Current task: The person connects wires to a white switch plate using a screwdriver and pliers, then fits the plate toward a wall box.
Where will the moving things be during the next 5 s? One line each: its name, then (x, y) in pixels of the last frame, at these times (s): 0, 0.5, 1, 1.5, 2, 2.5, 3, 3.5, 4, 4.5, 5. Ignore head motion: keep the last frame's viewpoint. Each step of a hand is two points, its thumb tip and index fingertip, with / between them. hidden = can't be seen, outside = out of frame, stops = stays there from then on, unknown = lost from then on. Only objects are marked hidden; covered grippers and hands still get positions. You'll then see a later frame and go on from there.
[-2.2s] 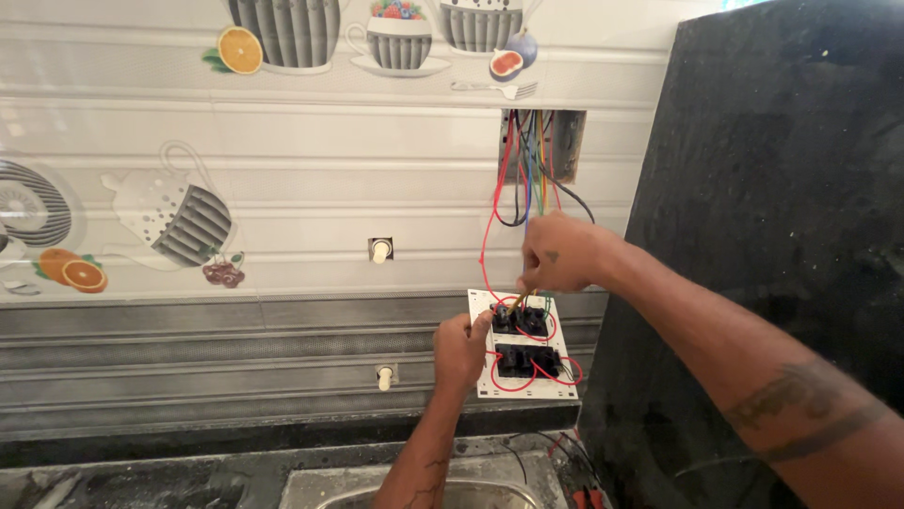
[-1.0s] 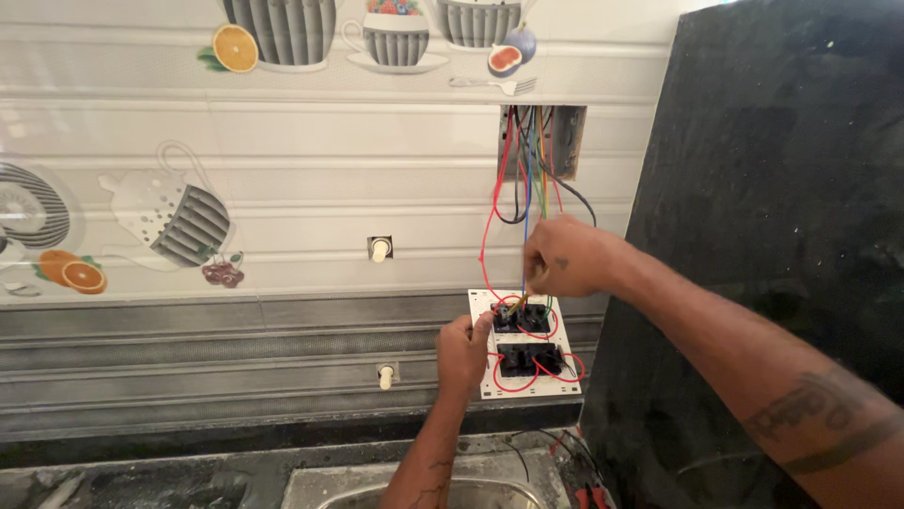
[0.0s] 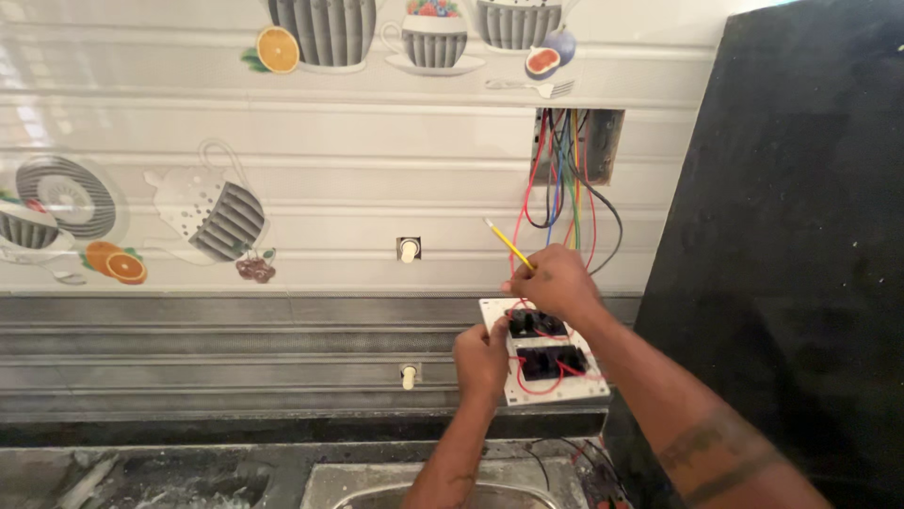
white switch plate with black modules: (544, 349) (550, 335) (545, 321) (548, 303) (539, 290) (534, 281) (532, 286) (532, 284) (531, 288) (532, 298) (531, 299)
yellow screwdriver: (518, 253) (546, 256) (546, 251) (552, 248) (563, 236) (570, 240) (562, 259) (581, 252) (577, 254) (569, 259) (568, 267)
left hand: (507, 315)/(497, 347) (508, 317)/(519, 337) (510, 306)/(526, 322) (521, 298)/(539, 302) (528, 292)/(536, 285) (532, 287)/(538, 290) (519, 287)/(521, 284) (521, 283)/(519, 273) (519, 287)/(517, 279) (523, 295)/(525, 289) (522, 296)/(524, 289)
right hand: (505, 286)/(519, 283) (542, 295)/(553, 289) (543, 293)/(554, 288) (546, 295)/(559, 288) (540, 282)/(552, 280) (537, 284)/(547, 280) (548, 286)/(555, 275) (583, 266)/(595, 242) (582, 272)/(586, 246) (574, 273)/(585, 248) (573, 281)/(586, 256)

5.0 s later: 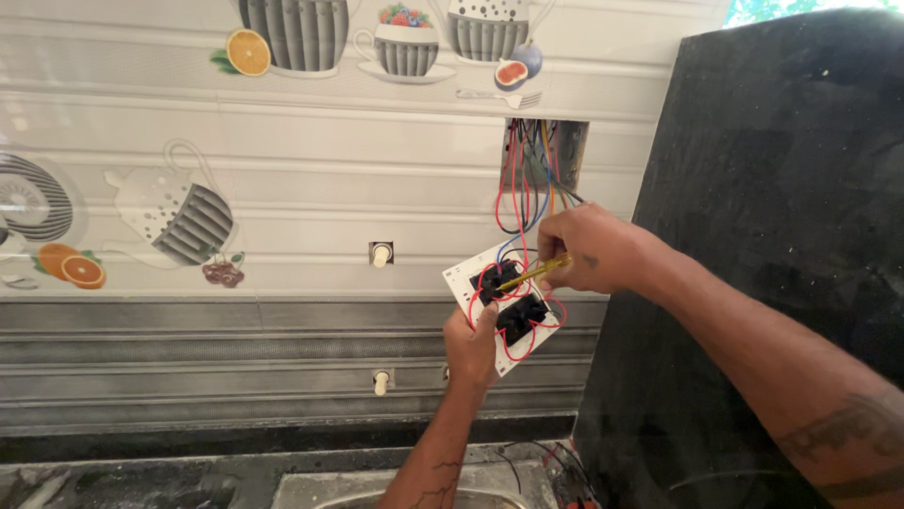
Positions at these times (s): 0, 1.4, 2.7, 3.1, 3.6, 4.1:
white switch plate with black modules: (503, 304) (504, 309) (499, 313) (496, 313) (501, 317) (491, 319)
yellow screwdriver: (537, 271) (536, 275) (534, 281) (530, 283) (539, 289) (529, 292)
left hand: (494, 301)/(496, 294) (496, 303)/(497, 299) (492, 310)/(496, 306) (489, 311)/(493, 303) (494, 314)/(499, 306) (484, 315)/(485, 312)
right hand: (542, 285)/(554, 262) (544, 278)/(554, 268) (537, 291)/(552, 269) (540, 287)/(562, 279) (544, 301)/(549, 275) (533, 299)/(556, 292)

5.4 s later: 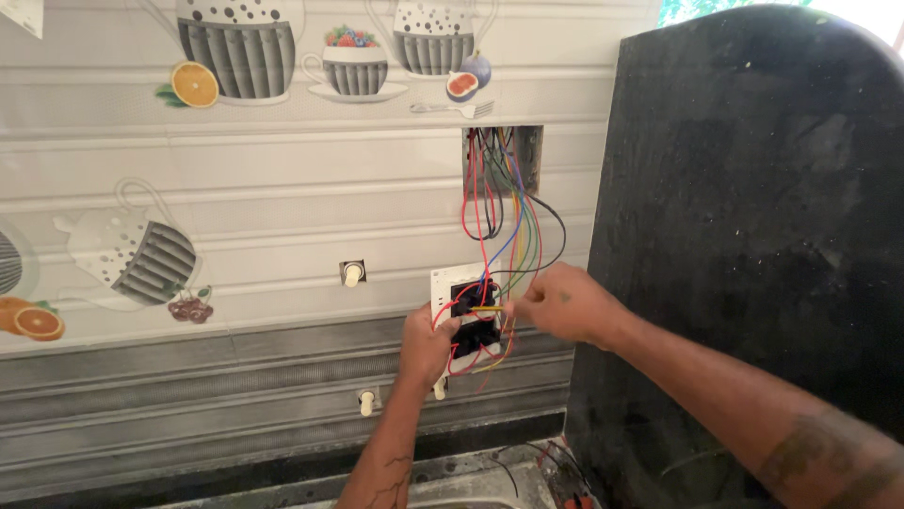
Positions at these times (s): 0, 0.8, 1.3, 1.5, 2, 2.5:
white switch plate with black modules: (469, 320) (465, 317) (464, 319) (470, 324) (477, 326) (485, 345)
yellow screwdriver: (501, 308) (498, 312) (501, 315) (494, 307) (507, 281) (573, 331)
left hand: (458, 318)/(463, 302) (455, 321)/(459, 303) (453, 317)/(457, 305) (455, 324)/(458, 315) (462, 325)/(466, 314) (458, 325)/(468, 327)
right hand: (508, 310)/(544, 312) (522, 329)/(516, 310) (505, 322)/(517, 315) (505, 317)/(517, 307) (513, 293)/(520, 277) (592, 341)/(600, 327)

